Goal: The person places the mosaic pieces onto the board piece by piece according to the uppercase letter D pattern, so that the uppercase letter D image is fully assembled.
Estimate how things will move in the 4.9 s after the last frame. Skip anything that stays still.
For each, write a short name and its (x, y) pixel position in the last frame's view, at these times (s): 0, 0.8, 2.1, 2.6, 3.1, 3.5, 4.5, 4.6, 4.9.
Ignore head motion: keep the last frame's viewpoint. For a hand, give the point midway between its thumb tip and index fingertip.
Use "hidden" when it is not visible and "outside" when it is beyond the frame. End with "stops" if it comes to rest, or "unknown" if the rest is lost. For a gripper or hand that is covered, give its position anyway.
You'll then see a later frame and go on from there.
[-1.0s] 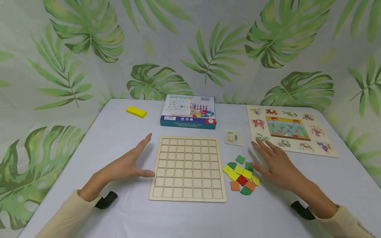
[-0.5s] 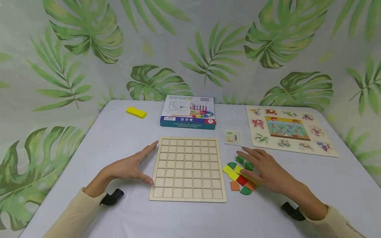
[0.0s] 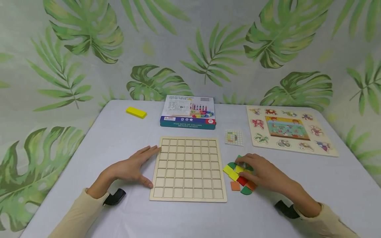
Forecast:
yellow square tile: (239, 170) (240, 170) (228, 165) (211, 154) (198, 149) (190, 149) stops
right hand: (239, 169) (240, 168) (229, 164) (214, 152) (202, 146) (194, 145) (193, 148) (195, 149) (205, 151)

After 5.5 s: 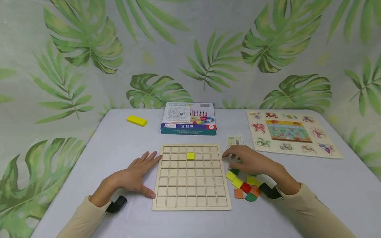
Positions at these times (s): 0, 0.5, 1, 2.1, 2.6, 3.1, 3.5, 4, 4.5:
green square tile: (243, 164) (243, 164) (243, 164) (243, 165) (226, 158) (208, 154) (195, 151) (184, 154) (182, 156)
right hand: (228, 161) (240, 166) (243, 165) (243, 164) (228, 156) (212, 152) (198, 149) (188, 152) (186, 153)

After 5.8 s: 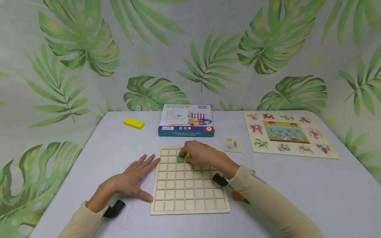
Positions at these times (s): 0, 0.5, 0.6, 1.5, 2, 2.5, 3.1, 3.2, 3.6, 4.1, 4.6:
green square tile: (252, 173) (252, 173) (252, 173) (252, 173) (252, 173) (252, 173) (251, 174) (251, 173) (248, 172) (239, 167) (227, 160)
right hand: (185, 158) (196, 160) (201, 161) (241, 172) (251, 175) (252, 175) (250, 175) (250, 175) (248, 173) (239, 167) (229, 160)

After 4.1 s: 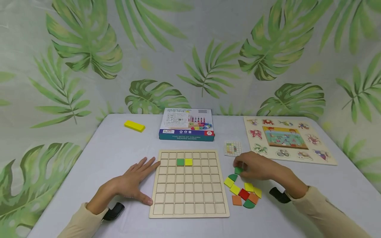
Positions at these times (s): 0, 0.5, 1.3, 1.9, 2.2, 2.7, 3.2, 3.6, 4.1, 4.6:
green square tile: (239, 171) (227, 164) (202, 161) (185, 163) (181, 163) (176, 163) (173, 162) stops
right hand: (239, 171) (229, 164) (203, 162) (188, 163) (183, 163) (178, 163) (175, 162) stops

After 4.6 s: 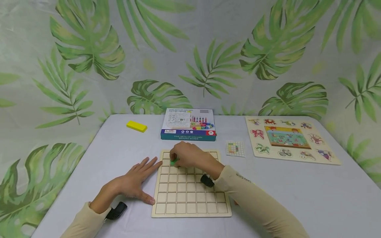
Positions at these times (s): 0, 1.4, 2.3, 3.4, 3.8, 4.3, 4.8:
yellow square tile: (231, 182) (231, 182) (231, 182) (231, 180) (232, 177) (215, 170) (185, 165)
right hand: (176, 164) (213, 167) (232, 180) (233, 181) (233, 179) (217, 169) (188, 163)

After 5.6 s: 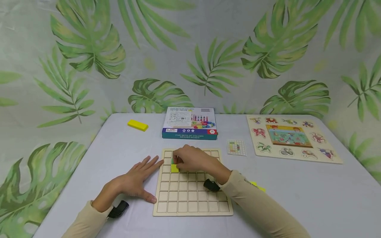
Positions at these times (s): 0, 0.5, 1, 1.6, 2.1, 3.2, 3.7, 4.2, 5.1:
yellow square tile: (238, 189) (238, 189) (238, 189) (238, 189) (238, 189) (239, 189) (232, 184) (216, 180) (192, 178)
right hand: (179, 165) (181, 169) (191, 169) (221, 177) (238, 186) (242, 188) (235, 184) (218, 178) (195, 175)

